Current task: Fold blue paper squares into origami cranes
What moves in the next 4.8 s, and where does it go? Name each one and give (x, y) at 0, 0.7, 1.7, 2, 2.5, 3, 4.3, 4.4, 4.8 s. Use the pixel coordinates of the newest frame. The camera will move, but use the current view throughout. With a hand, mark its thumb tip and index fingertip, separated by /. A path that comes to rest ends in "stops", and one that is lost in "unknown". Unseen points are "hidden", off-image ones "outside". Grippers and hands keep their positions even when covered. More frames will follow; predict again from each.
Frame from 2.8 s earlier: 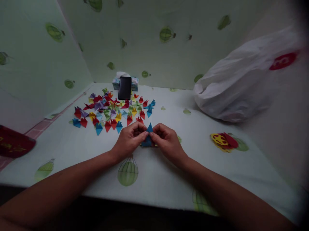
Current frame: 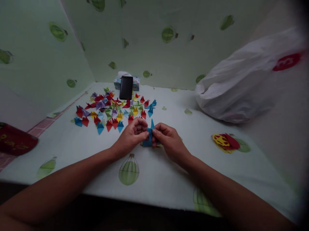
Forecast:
left hand: (151, 134)/(146, 128) (151, 134)/(148, 134) (150, 135)/(148, 136) (152, 136)/(149, 135) (155, 136)/(150, 140) (152, 130)/(151, 138) (151, 129)/(149, 132) stops

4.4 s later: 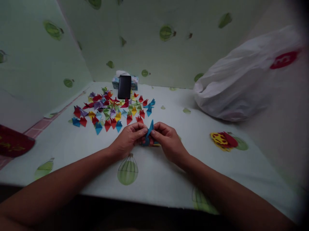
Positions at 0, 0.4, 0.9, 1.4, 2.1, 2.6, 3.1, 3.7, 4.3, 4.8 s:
left hand: (150, 129)/(147, 132) (151, 133)/(148, 131) (148, 131)/(146, 130) (148, 127)/(145, 130) (147, 130)/(147, 131) (146, 129)/(146, 131) (149, 132)/(150, 133) (152, 136)/(151, 135) (151, 135)/(148, 132) (150, 134)/(148, 131)

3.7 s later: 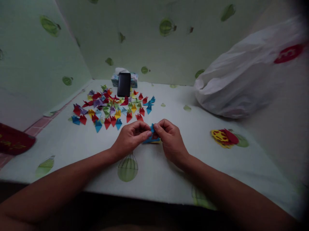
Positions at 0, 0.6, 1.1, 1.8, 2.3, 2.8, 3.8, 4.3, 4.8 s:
blue origami crane in progress: (153, 130) (151, 127) (151, 127) (148, 126) (149, 130) (149, 131) (147, 132) stops
left hand: (152, 133)/(150, 132) (151, 132)/(148, 129) (150, 131)/(148, 129) (148, 126)/(146, 126) (150, 129)/(149, 130) (151, 132)/(148, 133) (149, 128)/(146, 131) (146, 120)/(146, 129) (146, 120)/(147, 129)
right hand: (153, 124)/(157, 132) (153, 125)/(155, 130) (153, 125)/(155, 129) (146, 131)/(150, 133) (149, 128)/(153, 132) (148, 130)/(154, 134) (145, 133)/(151, 139) stops

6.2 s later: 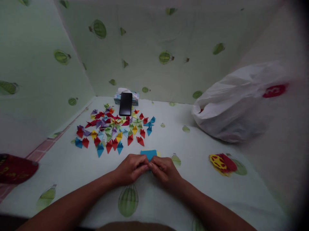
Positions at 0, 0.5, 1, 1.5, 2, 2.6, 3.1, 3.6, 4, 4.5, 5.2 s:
blue origami crane in progress: (150, 164) (151, 161) (153, 159) (154, 165) (148, 148) (143, 136) (143, 137) stops
left hand: (149, 167)/(145, 171) (150, 166)/(145, 170) (147, 154)/(144, 154) (157, 166)/(152, 158) (149, 150)/(144, 147) (144, 139)/(141, 139) (144, 140)/(141, 138) stops
right hand: (149, 164)/(155, 174) (151, 164)/(157, 175) (156, 152)/(160, 163) (152, 159)/(156, 168) (148, 151)/(151, 154) (143, 137)/(147, 140) (147, 136)/(149, 139) (146, 138)/(143, 141) (145, 139)/(143, 137) (145, 139)/(141, 135) (146, 138)/(140, 134)

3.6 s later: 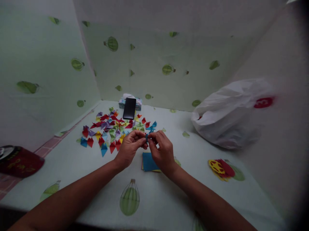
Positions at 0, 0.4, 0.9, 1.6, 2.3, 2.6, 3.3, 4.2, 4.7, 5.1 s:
right hand: (151, 138)/(148, 140) (150, 139)/(148, 137) (150, 139)/(146, 135) (150, 138)/(145, 134) (150, 138)/(147, 136) (150, 138)/(146, 137) (150, 138)/(146, 136) (148, 139)/(147, 137) stops

